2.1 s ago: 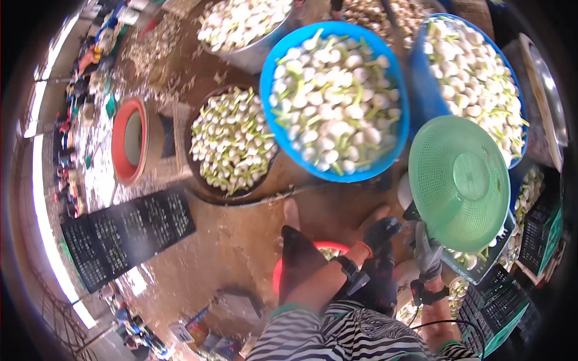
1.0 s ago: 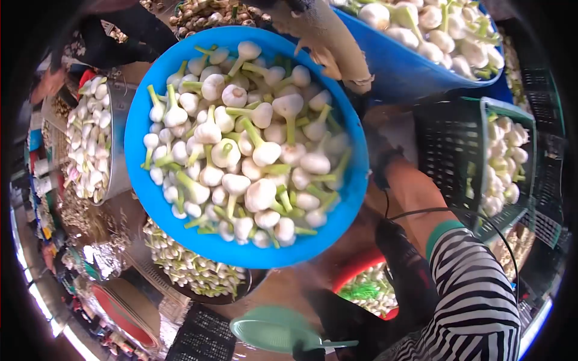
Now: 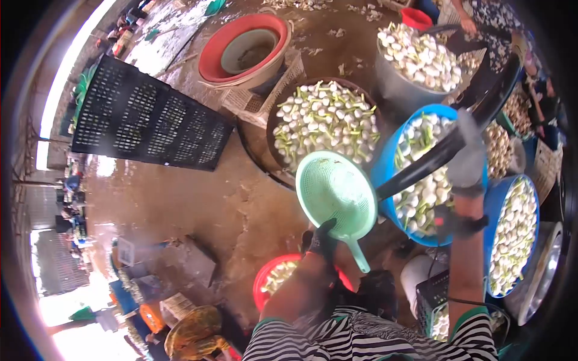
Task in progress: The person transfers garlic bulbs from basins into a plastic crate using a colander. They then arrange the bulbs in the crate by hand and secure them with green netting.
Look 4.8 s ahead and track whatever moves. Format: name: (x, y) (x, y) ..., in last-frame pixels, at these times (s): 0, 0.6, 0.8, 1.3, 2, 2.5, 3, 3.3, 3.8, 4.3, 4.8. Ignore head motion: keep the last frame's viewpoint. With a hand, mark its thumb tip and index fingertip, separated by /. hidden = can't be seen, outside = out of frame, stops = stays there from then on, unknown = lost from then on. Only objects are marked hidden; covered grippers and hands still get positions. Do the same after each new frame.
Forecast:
green plastic colander: (336, 196) (320, 152) (301, 171) (332, 155) (328, 143) (314, 143) (322, 134) (345, 136) (467, 305) (456, 350) outside
black hose: (462, 137) (444, 89) (445, 94) (438, 113) stops
left hand: (333, 221)/(338, 213) (307, 172)/(315, 169) (294, 190)/(302, 187) (320, 176)/(324, 172) (310, 163)/(312, 167) (291, 136)/(288, 139) (313, 130)/(313, 132) (335, 124)/(336, 125) (464, 275)/(478, 272) (454, 312)/(454, 306) (461, 295)/(459, 290)
right hand: (459, 132)/(457, 113) (445, 77)/(440, 80) (441, 84)/(439, 91) (377, 189)/(375, 182) (316, 163)/(316, 167) (301, 159)/(301, 163) (310, 152)/(310, 155) (321, 156)/(318, 159) (428, 310)/(431, 302) (434, 354)/(431, 354) (458, 360)/(452, 359)

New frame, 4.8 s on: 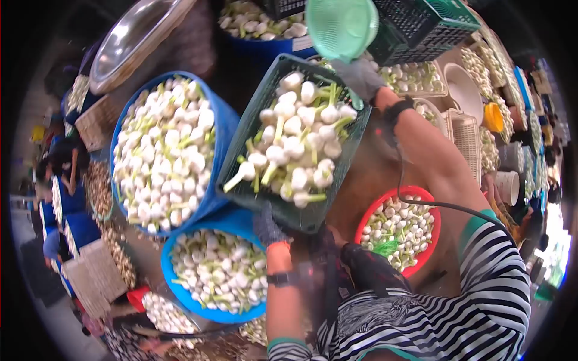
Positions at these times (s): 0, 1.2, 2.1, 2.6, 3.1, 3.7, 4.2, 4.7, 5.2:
green plastic colander: (341, 25) (471, 175) outside (419, 347) (425, 332) (403, 345) (429, 333) (429, 299) (430, 296)
dark green plastic crate: (294, 142) (347, 190) (433, 330) (437, 309) (439, 300) stops
left hand: (265, 202)/(264, 202) (315, 192)/(314, 182) (458, 313)/(458, 312) (462, 298)/(463, 296) (460, 293)/(461, 289) (449, 300)/(451, 295) (430, 327)/(427, 327) (424, 309)/(420, 308) (427, 310)/(422, 307)
right hand: (335, 65)/(339, 70) (453, 194)/(443, 194) outside (423, 338)/(424, 336) (428, 324)/(429, 322) (407, 339)/(404, 337) (423, 341)/(421, 338) (433, 332)/(432, 329) (454, 307)/(453, 308)

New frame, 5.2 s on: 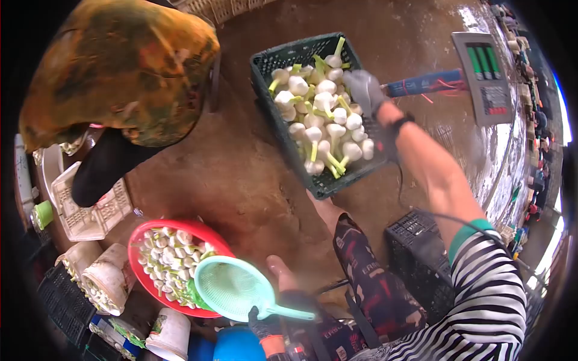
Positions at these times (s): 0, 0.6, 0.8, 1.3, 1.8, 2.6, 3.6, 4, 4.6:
green plastic colander: (234, 287) (266, 269) (277, 267) (286, 254) (283, 260) (292, 261) (284, 263) stops
left hand: (255, 309)/(258, 299) (287, 288)/(293, 279) (296, 286)/(305, 280) (310, 271)/(318, 270) (301, 284)/(311, 279) (306, 284)/(319, 276) (301, 281)/(313, 276) stops
right hand: (343, 85)/(348, 84) (319, 56)/(320, 52) (318, 75)/(305, 68) (317, 108)/(309, 99) (351, 101)/(343, 87) (338, 164)/(343, 162) (367, 161)/(363, 152) (358, 156)/(354, 138) (329, 170)/(334, 170)

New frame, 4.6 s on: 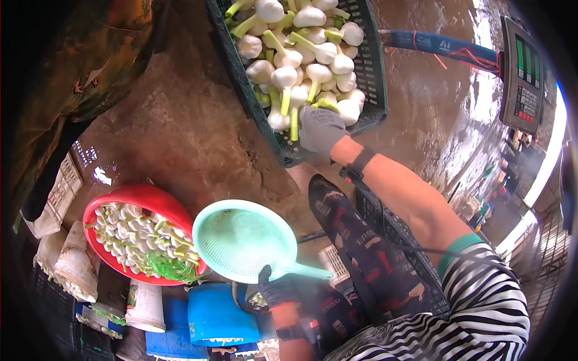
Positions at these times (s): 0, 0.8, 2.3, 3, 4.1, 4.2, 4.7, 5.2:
green plastic colander: (245, 241) (241, 238) (247, 225) (241, 223) (196, 220) (184, 217) (116, 230) (140, 222)
left hand: (265, 266)/(275, 255) (259, 263)/(273, 257) (268, 254)/(277, 245) (265, 249)/(273, 241) (222, 245)/(220, 237) (210, 241)/(208, 233) (164, 248)/(165, 243) (140, 234)/(149, 221)
right hand: (303, 127)/(310, 127) (353, 119)/(337, 109) (294, 24)/(300, 7) outside (195, 109)/(192, 92) (193, 241)/(186, 224) (133, 230)/(132, 223) (164, 236)/(166, 237)

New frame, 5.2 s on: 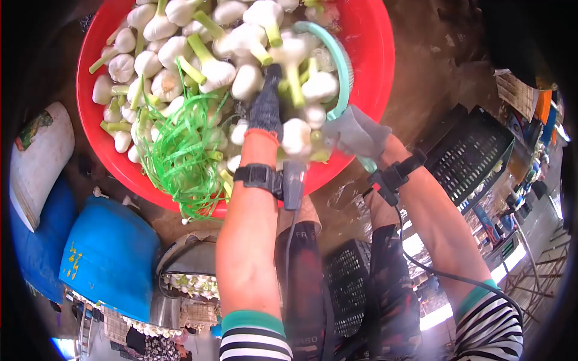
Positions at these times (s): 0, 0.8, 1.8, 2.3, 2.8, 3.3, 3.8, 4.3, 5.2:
green plastic colander: (323, 72) (415, 159) (499, 213) (443, 193) (311, 69) (333, 116) (435, 169) (469, 205) (461, 210)
left hand: (267, 69)/(280, 78) (465, 199)/(451, 177) (463, 200)/(454, 202) (398, 205)/(397, 204) (281, 91)/(261, 94) (295, 98)/(296, 93) (503, 203)/(483, 183) (508, 221)/(497, 213) (472, 224)/(470, 217)
right hand: (335, 138)/(335, 142) (448, 246)/(446, 244) (487, 226)/(486, 224) (455, 257)/(451, 256) (340, 143)/(339, 140) (363, 215)/(358, 215) (471, 280)/(463, 278) (491, 273)/(487, 270) (470, 263)/(471, 256)

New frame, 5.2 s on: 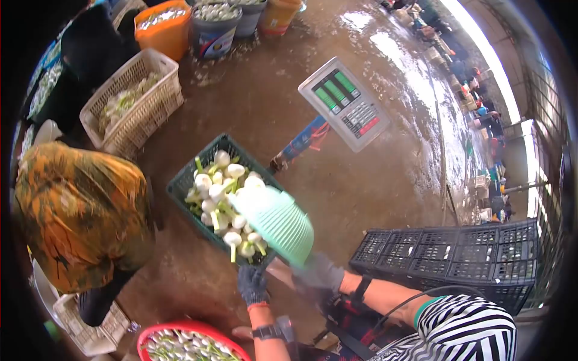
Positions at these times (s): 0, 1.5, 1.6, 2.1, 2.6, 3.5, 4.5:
green plastic colander: (274, 223) outside outside stops
garlic bulb with green stalk: hidden hidden hidden (202, 352) outside (251, 260) (269, 188)
handful of garlic bulbs: hidden hidden hidden (196, 332) outside (272, 201) hidden
left hand: (253, 269)/(251, 264) (235, 347)/(234, 343) (230, 352)/(228, 348) (204, 345)/(201, 348) outside (250, 265)/(243, 255) (264, 198)/(246, 190)
right hand: (299, 272)/(293, 267) outside outside (191, 331)/(189, 328) outside/(193, 360) (277, 206)/(278, 202) (269, 202)/(268, 199)

